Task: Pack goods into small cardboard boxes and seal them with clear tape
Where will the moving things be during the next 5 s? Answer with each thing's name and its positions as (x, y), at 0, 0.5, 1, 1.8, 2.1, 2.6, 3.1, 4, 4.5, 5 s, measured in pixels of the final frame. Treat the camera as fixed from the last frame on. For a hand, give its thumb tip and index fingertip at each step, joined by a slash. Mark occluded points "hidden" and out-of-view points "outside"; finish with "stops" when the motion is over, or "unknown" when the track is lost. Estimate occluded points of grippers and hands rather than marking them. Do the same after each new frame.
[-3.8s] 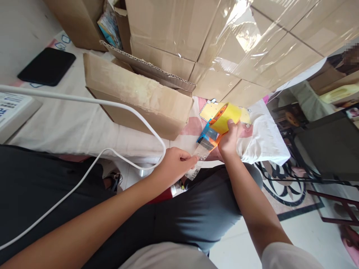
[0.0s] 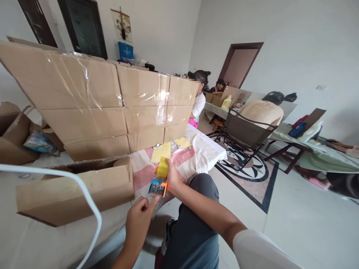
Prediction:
tape dispenser with yellow roll: (160, 178) (163, 178) (168, 166) (160, 164) stops
small cardboard box: (79, 188) (79, 188) (79, 188) (79, 188) (79, 188) (92, 188) (99, 188) (104, 185) stops
strip of clear tape: (154, 199) (155, 197) (164, 192) (134, 183) (99, 205) (102, 159) (108, 155) (111, 170) (107, 174) (105, 174)
left hand: (155, 197)/(143, 213) (156, 199)/(147, 213) (163, 198)/(158, 209) (128, 198)/(128, 203) (104, 206)/(106, 212) (38, 196)/(14, 181) (39, 199)/outside (73, 197)/(76, 183) stops

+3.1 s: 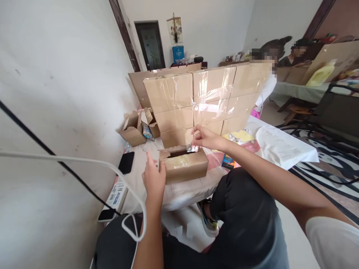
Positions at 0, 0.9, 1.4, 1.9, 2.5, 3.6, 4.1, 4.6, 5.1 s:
strip of clear tape: (191, 143) (189, 154) (186, 156) (187, 156) (188, 157) (187, 157) (185, 160) stops
left hand: (161, 163)/(147, 151) (174, 166)/(172, 158) (175, 166)/(173, 159) (175, 167)/(172, 159) (175, 167)/(172, 159) (175, 166)/(172, 158) (170, 163)/(171, 157) (170, 163)/(170, 156) (174, 165)/(171, 154)
right hand: (192, 144)/(192, 135) (197, 154)/(195, 138) (194, 157)/(193, 140) (200, 153)/(195, 153) (201, 156)/(196, 152) (205, 171)/(194, 146) (210, 155)/(200, 141) unknown

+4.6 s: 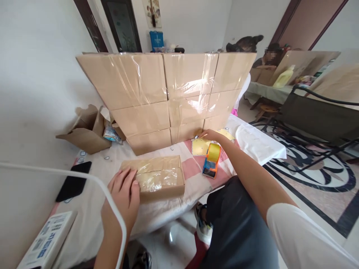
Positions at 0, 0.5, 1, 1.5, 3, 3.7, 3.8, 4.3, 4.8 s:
small cardboard box: (154, 178) (153, 177) (154, 177) (154, 174) (160, 173) (163, 171) stops
left hand: (134, 182)/(135, 170) (139, 184)/(136, 168) (140, 185)/(137, 164) (139, 188)/(139, 166) (142, 179)/(140, 167) (144, 177)/(141, 167) stops

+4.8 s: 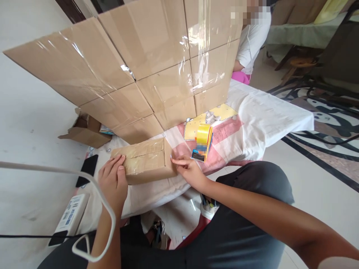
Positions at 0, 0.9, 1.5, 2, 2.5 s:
small cardboard box: (145, 160) (148, 124) (283, 96) (252, 90) (220, 83)
left hand: (121, 167)/(125, 156) (125, 172)/(115, 158) (165, 168)/(166, 168) (166, 168)/(169, 167) (165, 162)/(167, 165)
right hand: (177, 165)/(168, 162) (181, 157)/(199, 113) (266, 119)/(319, 111) unknown

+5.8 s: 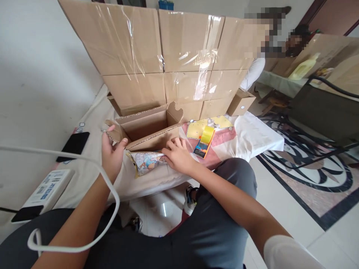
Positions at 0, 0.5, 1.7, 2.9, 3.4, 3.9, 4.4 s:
small cardboard box: (147, 129) (153, 138) (164, 157) (164, 154) (167, 149) (162, 137) (158, 140)
blue and white printed pouch: (150, 161) (215, 102) (165, 149) (166, 136) (162, 146) (157, 143) (157, 143)
left hand: (126, 140)/(116, 127) (132, 148)/(125, 136) (133, 154)/(140, 151) (138, 157)/(143, 139) (140, 154)/(147, 142) (134, 150)/(138, 135) (128, 150)/(137, 133)
right hand: (163, 157)/(163, 153) (214, 133)/(206, 130) (180, 158)/(172, 156) (182, 144)/(174, 141) (171, 151)/(170, 150) (195, 127)/(196, 120) (185, 137)/(182, 128)

